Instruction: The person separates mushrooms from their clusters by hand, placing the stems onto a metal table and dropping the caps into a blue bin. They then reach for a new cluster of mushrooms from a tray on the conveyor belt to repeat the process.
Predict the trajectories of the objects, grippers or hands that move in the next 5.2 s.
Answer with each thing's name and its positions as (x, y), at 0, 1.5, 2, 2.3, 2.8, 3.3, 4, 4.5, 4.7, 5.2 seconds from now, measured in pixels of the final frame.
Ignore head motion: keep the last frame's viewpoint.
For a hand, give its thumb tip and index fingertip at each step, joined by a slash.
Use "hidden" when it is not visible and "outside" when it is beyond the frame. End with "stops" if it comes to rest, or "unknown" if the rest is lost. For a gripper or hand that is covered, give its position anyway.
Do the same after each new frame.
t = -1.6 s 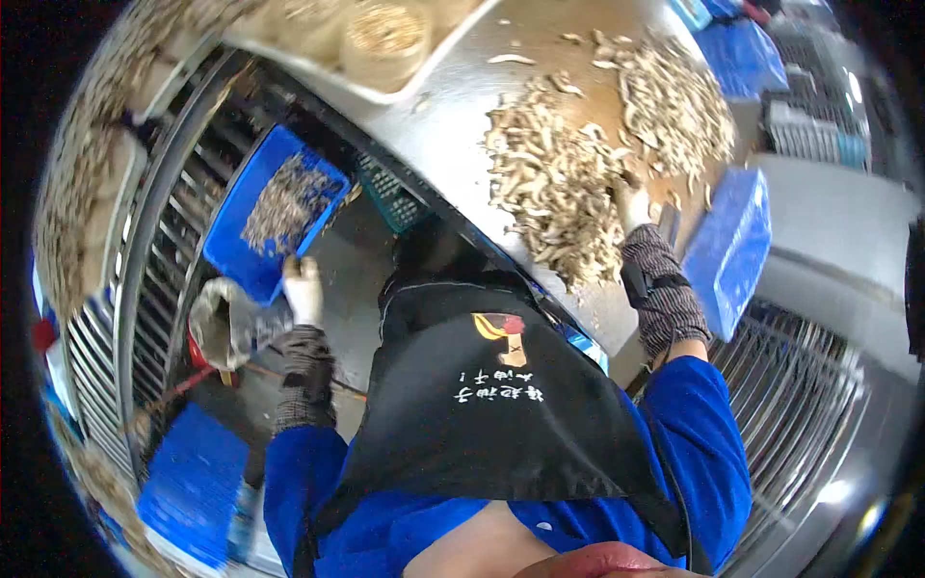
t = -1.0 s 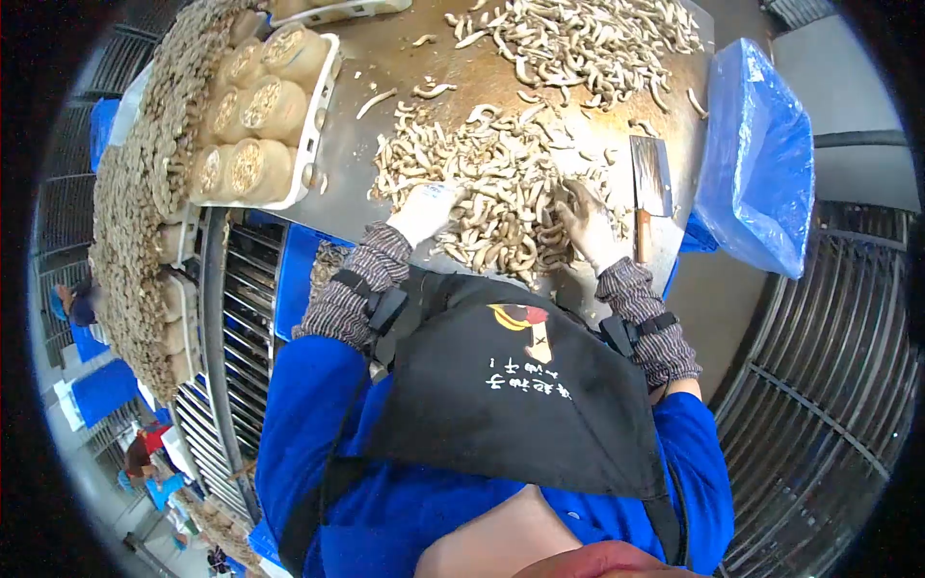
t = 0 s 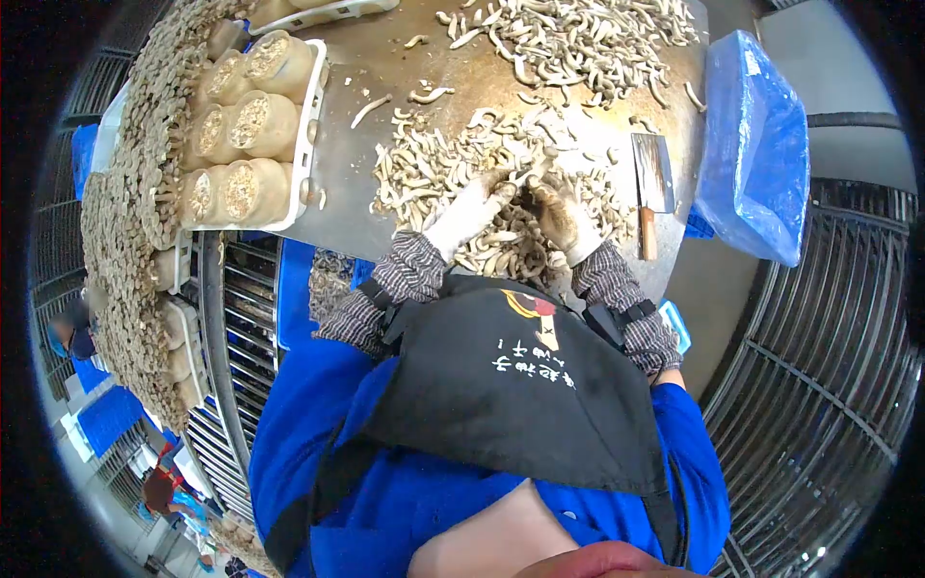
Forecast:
left hand: (514, 193)/(511, 173) (466, 220)/(457, 196) (491, 209)/(490, 195) (497, 218)/(505, 199) (495, 224)/(498, 217) (456, 207)/(455, 204) (512, 201)/(512, 200) (447, 186)/(457, 174) (437, 207)/(438, 195) (477, 222)/(481, 209)
right hand: (531, 196)/(527, 176) (510, 244)/(507, 215) (522, 199)/(514, 199) (518, 209)/(517, 202) (514, 202)/(521, 193) (573, 101)/(568, 101) (514, 179)/(516, 182) (592, 107)/(575, 108) (497, 228)/(484, 211) (508, 187)/(498, 181)

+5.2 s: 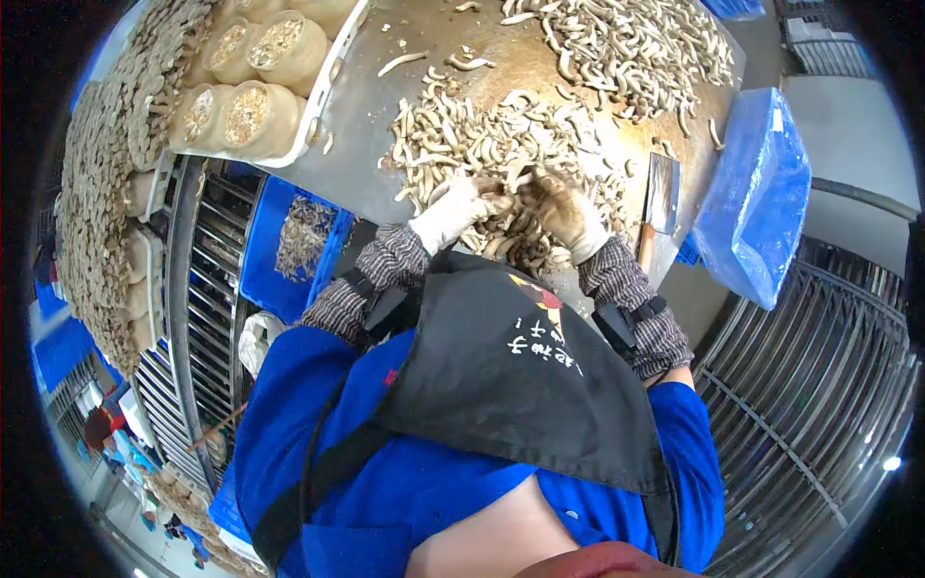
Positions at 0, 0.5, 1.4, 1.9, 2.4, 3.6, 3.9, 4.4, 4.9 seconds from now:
left hand: (503, 202)/(505, 189) (514, 215)/(519, 203) (468, 199)/(477, 193) (508, 186)/(509, 175) (453, 157)/(466, 158) (247, 325)/(246, 326) (369, 206)/(361, 197) (449, 161)/(463, 136) (441, 104)/(438, 108)
right hand: (541, 174)/(529, 165) (526, 194)/(526, 190) (513, 208)/(502, 193) (520, 193)/(521, 170) (530, 201)/(523, 181) (577, 161)/(577, 151) (595, 178)/(596, 174) (585, 177)/(585, 171) (507, 130)/(508, 127)

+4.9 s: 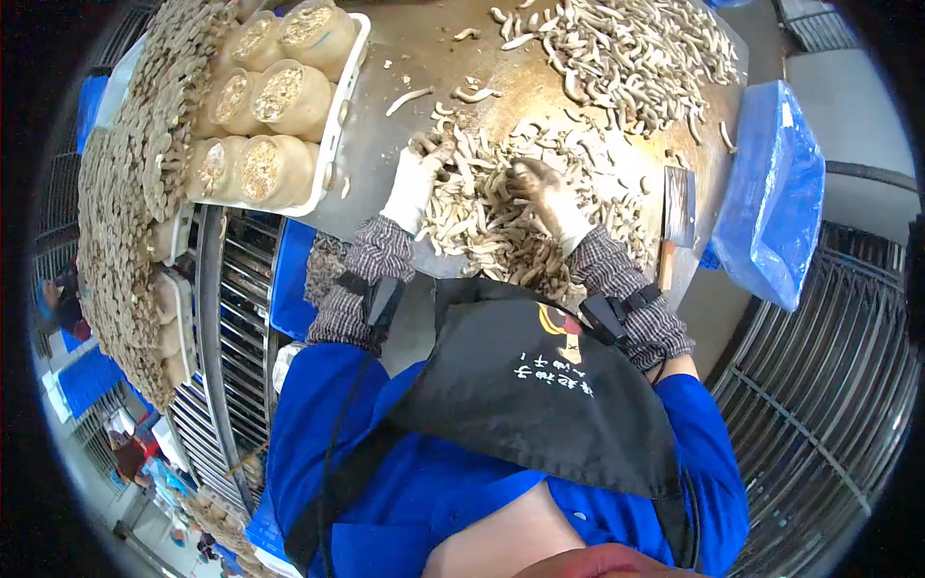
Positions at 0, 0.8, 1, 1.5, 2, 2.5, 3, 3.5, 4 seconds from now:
long pale mushroom stem: (408, 97) (408, 97) (408, 97) (408, 97) (408, 97) (408, 97) (414, 78) hidden hidden
left hand: (450, 147)/(448, 151) (524, 207)/(527, 212) (512, 202)/(515, 205) (508, 227)/(503, 208) (406, 144)/(430, 147) (361, 177)/(347, 167) (404, 129)/(399, 136) (457, 105)/(437, 98) (445, 108)/(445, 106)
right hand: (519, 169)/(520, 162) (534, 195)/(531, 197) (546, 179)/(541, 191) (511, 208)/(517, 208) (589, 104)/(583, 107) (472, 99)/(476, 81) (429, 81)/(434, 76) (548, 103)/(556, 89) (515, 106)/(519, 94)

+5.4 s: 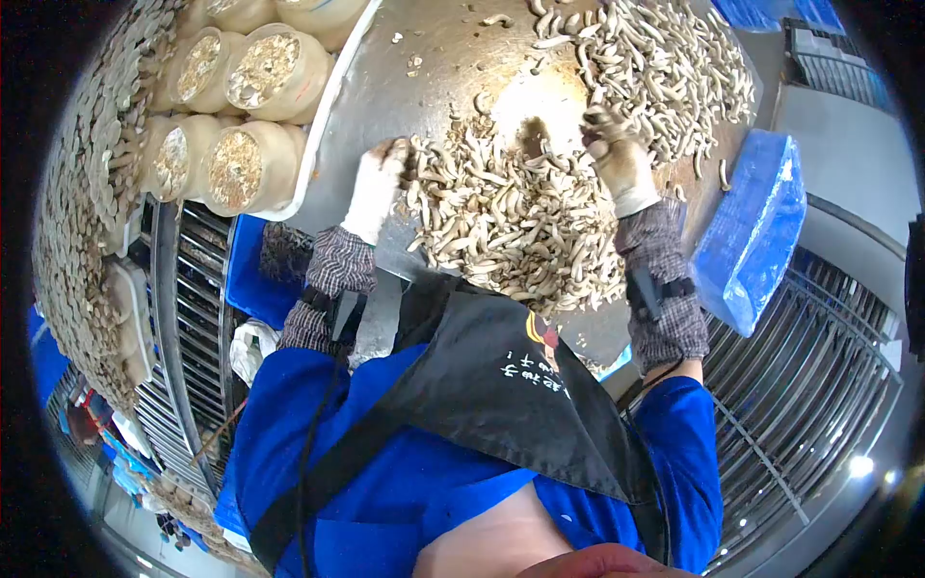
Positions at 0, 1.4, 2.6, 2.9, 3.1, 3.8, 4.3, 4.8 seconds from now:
left hand: (408, 144)/(414, 147) (440, 245)/(431, 230) (260, 303)/(263, 303) (329, 302)/(342, 291) (409, 286)/(425, 275) (462, 275)/(465, 262) (336, 286)/(348, 281) (320, 310)/(338, 303)
right hand: (603, 123)/(593, 116) (460, 226)/(453, 206) (466, 251)/(468, 226) (515, 199)/(516, 186) (496, 235)/(505, 212) (478, 256)/(473, 249) (474, 247)/(463, 227) (346, 357)/(330, 341)

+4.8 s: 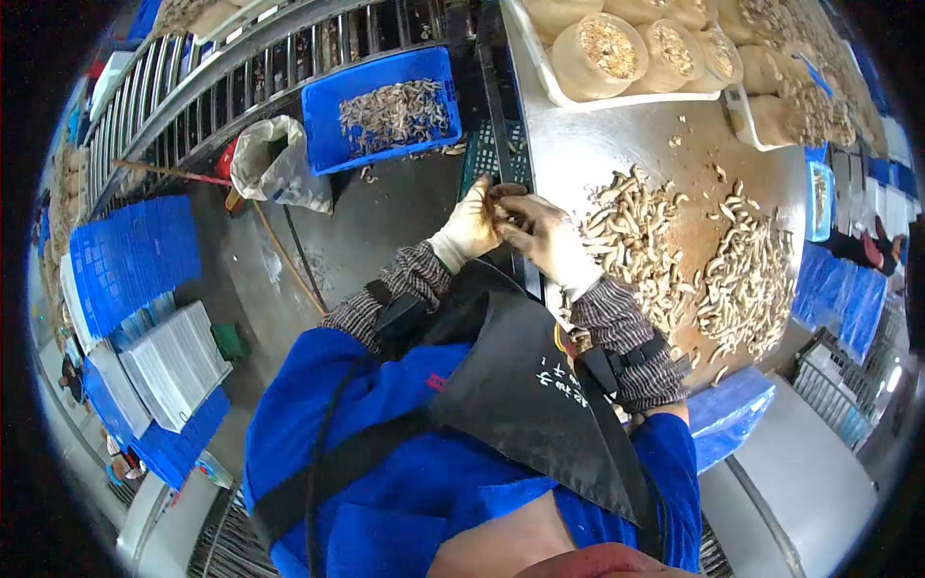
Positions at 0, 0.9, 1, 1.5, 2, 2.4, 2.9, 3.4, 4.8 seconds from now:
handful of mushrooms: hidden hidden hidden hidden (619, 216) (655, 256) (669, 264) (667, 257) (654, 265)
left hand: (488, 175)/(516, 188) (366, 138)/(356, 129) (472, 182)/(469, 161) (611, 259)/(623, 220) (615, 229)/(617, 219) (655, 255)/(665, 236) (660, 278)/(673, 259) (663, 273)/(673, 256) (628, 271)/(628, 253)
right hand: (511, 225)/(512, 200) (628, 292)/(634, 282) (636, 321)/(640, 311) (627, 357)/(631, 350) (617, 258)/(637, 250) (667, 278)/(663, 264) (679, 281)/(681, 273) (686, 283)/(682, 275) (668, 282)/(673, 278)

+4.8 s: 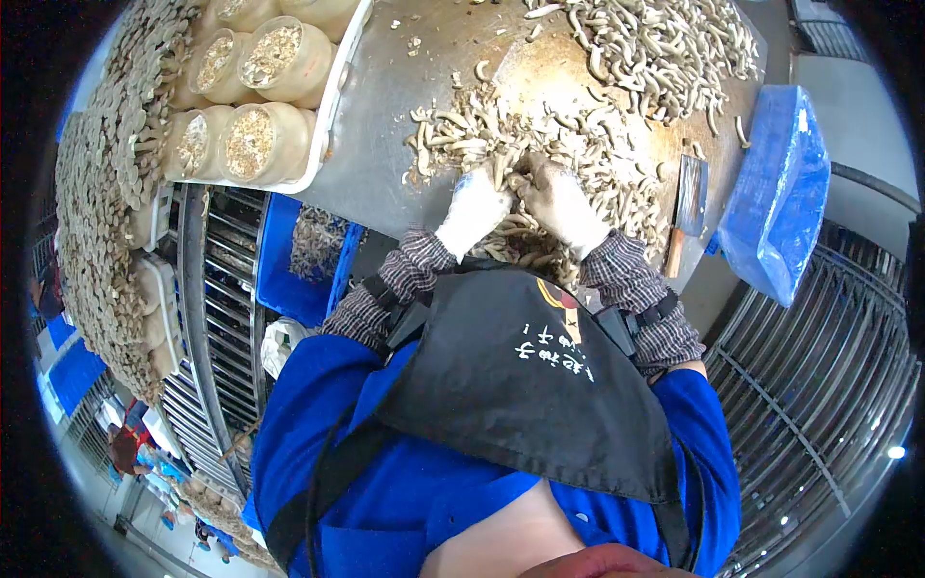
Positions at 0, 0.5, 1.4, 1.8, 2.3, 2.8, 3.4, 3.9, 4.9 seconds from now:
left hand: (502, 196)/(487, 180) (523, 174)/(521, 147) (510, 118)/(540, 129) (490, 128)/(506, 135) (531, 97)/(523, 88) (500, 110)/(505, 97) (527, 121)/(521, 121) (408, 130)/(413, 120) (496, 124)/(499, 116)
right hand: (517, 182)/(526, 166) (552, 165)/(544, 160) (609, 173)/(598, 165) (538, 107)/(538, 92) (537, 83)/(529, 90) (541, 55)/(547, 45) (540, 109)/(533, 118) (618, 38)/(593, 29) (522, 123)/(509, 106)

